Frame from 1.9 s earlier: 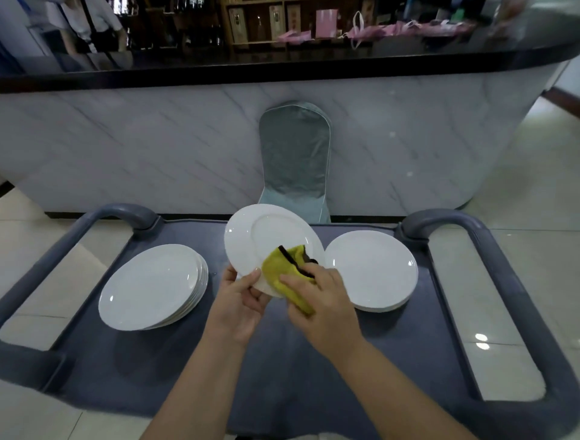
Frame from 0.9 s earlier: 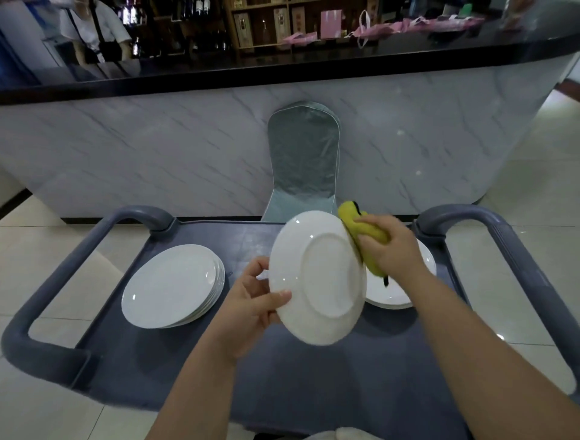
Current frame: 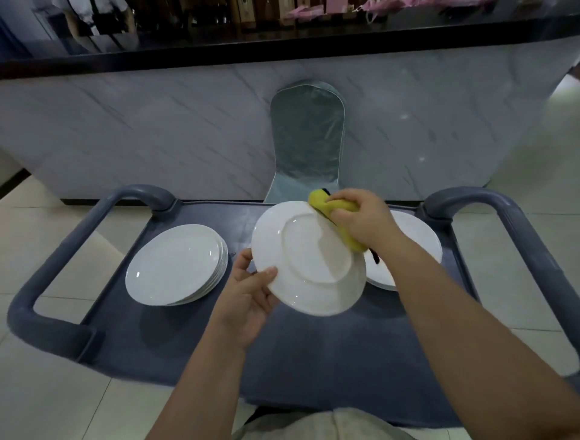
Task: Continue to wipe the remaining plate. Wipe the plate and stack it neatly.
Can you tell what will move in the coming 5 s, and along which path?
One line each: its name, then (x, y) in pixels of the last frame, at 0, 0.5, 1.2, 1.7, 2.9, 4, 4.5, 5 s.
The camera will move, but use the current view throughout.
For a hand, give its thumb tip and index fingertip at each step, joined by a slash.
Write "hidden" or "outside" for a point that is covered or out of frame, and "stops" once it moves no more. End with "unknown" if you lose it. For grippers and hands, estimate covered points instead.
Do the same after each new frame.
yellow cloth: (333, 213) (338, 262) (306, 269) (353, 264) (413, 259) (215, 247) (207, 234) (118, 257)
white plate: (308, 259) (286, 254) (299, 241) (326, 238) (395, 245) stops
white plate: (173, 265) (173, 265) (173, 265) (173, 265) (173, 265) (165, 258) (120, 219) (151, 263)
left hand: (284, 274)/(266, 253) (271, 270)/(262, 252) (294, 273)/(271, 250) (315, 252)/(308, 236) (383, 265)/(381, 259) (133, 263)/(130, 276) (119, 192)/(108, 195) (121, 280)/(130, 255)
right hand: (328, 205)/(323, 196) (337, 281)/(331, 263) (309, 295)/(300, 277) (357, 289)/(349, 270) (407, 269)/(409, 250) (214, 259)/(209, 243) (206, 253)/(205, 234) (116, 269)/(121, 249)

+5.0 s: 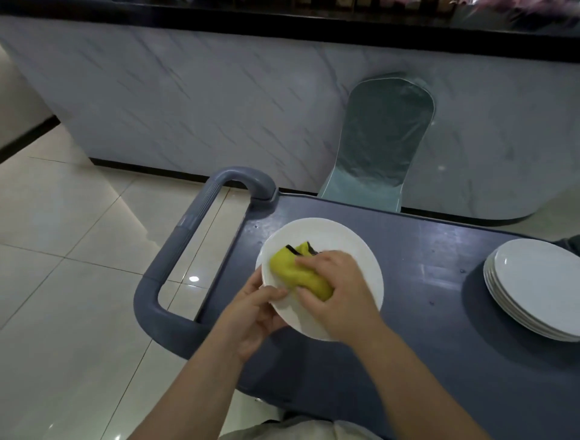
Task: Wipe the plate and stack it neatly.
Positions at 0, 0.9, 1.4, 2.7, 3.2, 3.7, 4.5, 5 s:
yellow cloth: (296, 269) (427, 251) (457, 270) (540, 305) outside outside (566, 325) outside
white plate: (321, 278) (435, 291) (519, 310) outside outside outside outside outside
left hand: (287, 294)/(289, 263) (403, 306)/(392, 266) (444, 297)/(432, 269) (533, 305)/(525, 313) (571, 289)/(538, 305) (546, 251)/(533, 274) (475, 271)/(469, 267) outside/(569, 291)
right hand: (299, 285)/(294, 258) (426, 277)/(423, 254) (463, 297)/(452, 270) (539, 337)/(529, 281) outside/(575, 282) outside (558, 303)/(559, 296) outside

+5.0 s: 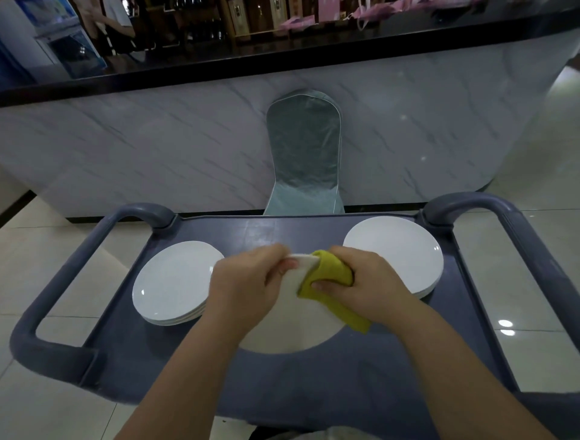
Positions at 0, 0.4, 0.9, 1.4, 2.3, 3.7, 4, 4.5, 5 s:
yellow cloth: (330, 279) (321, 287) (323, 252) (349, 288) (338, 278) (323, 299) (329, 299) (312, 284) (343, 293)
white plate: (290, 305) (299, 324) (285, 286) (300, 265) (298, 307) (299, 334) (290, 321) (285, 314) (298, 274)
left hand: (284, 256)/(283, 259) (295, 274)/(300, 272) (244, 240)/(255, 243) (228, 247)/(230, 239) (278, 256)/(279, 257) (306, 278)/(300, 285) (269, 269)/(272, 273) (285, 263)/(286, 266) (239, 278)/(240, 276)
right hand: (312, 282)/(323, 274) (304, 293)/(315, 283) (307, 250)/(312, 234) (338, 269)/(342, 261) (319, 275)/(322, 257) (302, 298)/(313, 290) (309, 297)/(315, 282) (294, 289)/(302, 279) (335, 271)/(342, 263)

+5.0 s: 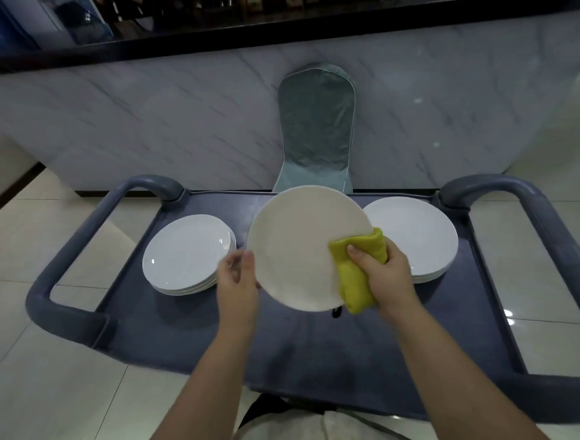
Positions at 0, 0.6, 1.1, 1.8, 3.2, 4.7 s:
yellow cloth: (356, 269) (359, 269) (338, 276) (284, 265) (285, 209) (314, 192)
white plate: (310, 249) (298, 270) (302, 244) (267, 250) (274, 203) (300, 212)
left hand: (250, 250)/(251, 248) (258, 222)/(265, 234) (252, 257)/(262, 251) (257, 246)/(266, 245) (268, 229)/(272, 201) (286, 230)/(295, 210)
right hand: (349, 247)/(356, 239) (339, 256)/(341, 237) (330, 252)/(340, 250) (283, 271)/(283, 250) (284, 227)/(281, 206) (311, 203)/(311, 189)

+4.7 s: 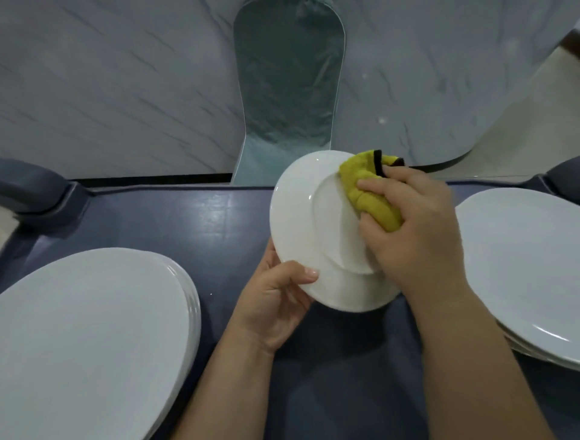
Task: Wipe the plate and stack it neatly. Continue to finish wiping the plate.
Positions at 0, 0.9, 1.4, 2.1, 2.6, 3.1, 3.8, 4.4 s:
yellow cloth: (369, 187) (379, 166) (330, 155) (339, 307) (466, 350) (378, 405) outside outside
white plate: (339, 231) (361, 204) (410, 229) hidden hidden hidden hidden outside
left hand: (320, 279)/(318, 222) (343, 268)/(334, 209) (343, 317)/(332, 213) (152, 399)/(194, 208) (105, 409)/(164, 208) (148, 430)/(216, 211) unknown
right hand: (362, 211)/(358, 179) (370, 194)/(365, 160) (332, 225)/(317, 158) (333, 419)/(308, 294) (423, 434)/(405, 301) outside/(327, 400) outside outside

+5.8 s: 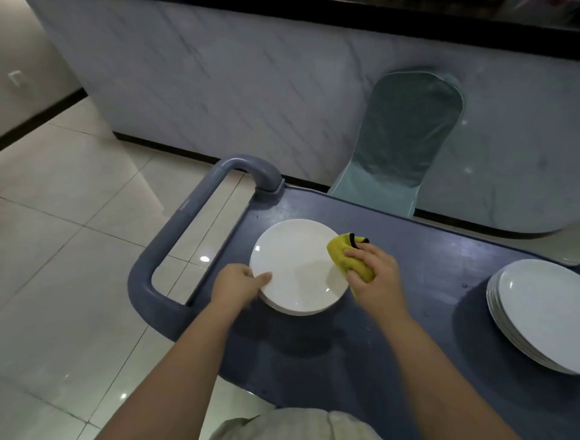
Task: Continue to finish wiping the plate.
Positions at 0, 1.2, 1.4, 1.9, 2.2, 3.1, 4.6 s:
yellow cloth: (348, 255) (294, 265) (347, 277) (402, 256) (393, 284) (476, 254) outside
white plate: (299, 265) (308, 254) (321, 255) (362, 260) (385, 245) (418, 284) (492, 306)
left hand: (268, 275)/(252, 288) (279, 279)/(281, 248) (287, 286)/(295, 250) (333, 294)/(343, 255) (349, 273)/(364, 236) (430, 228)/(417, 240) (475, 285)/(471, 282)
right hand: (350, 272)/(343, 254) (293, 282)/(290, 249) (349, 299)/(341, 273) (404, 276)/(399, 253) (394, 306)/(390, 283) (493, 255)/(494, 208) outside

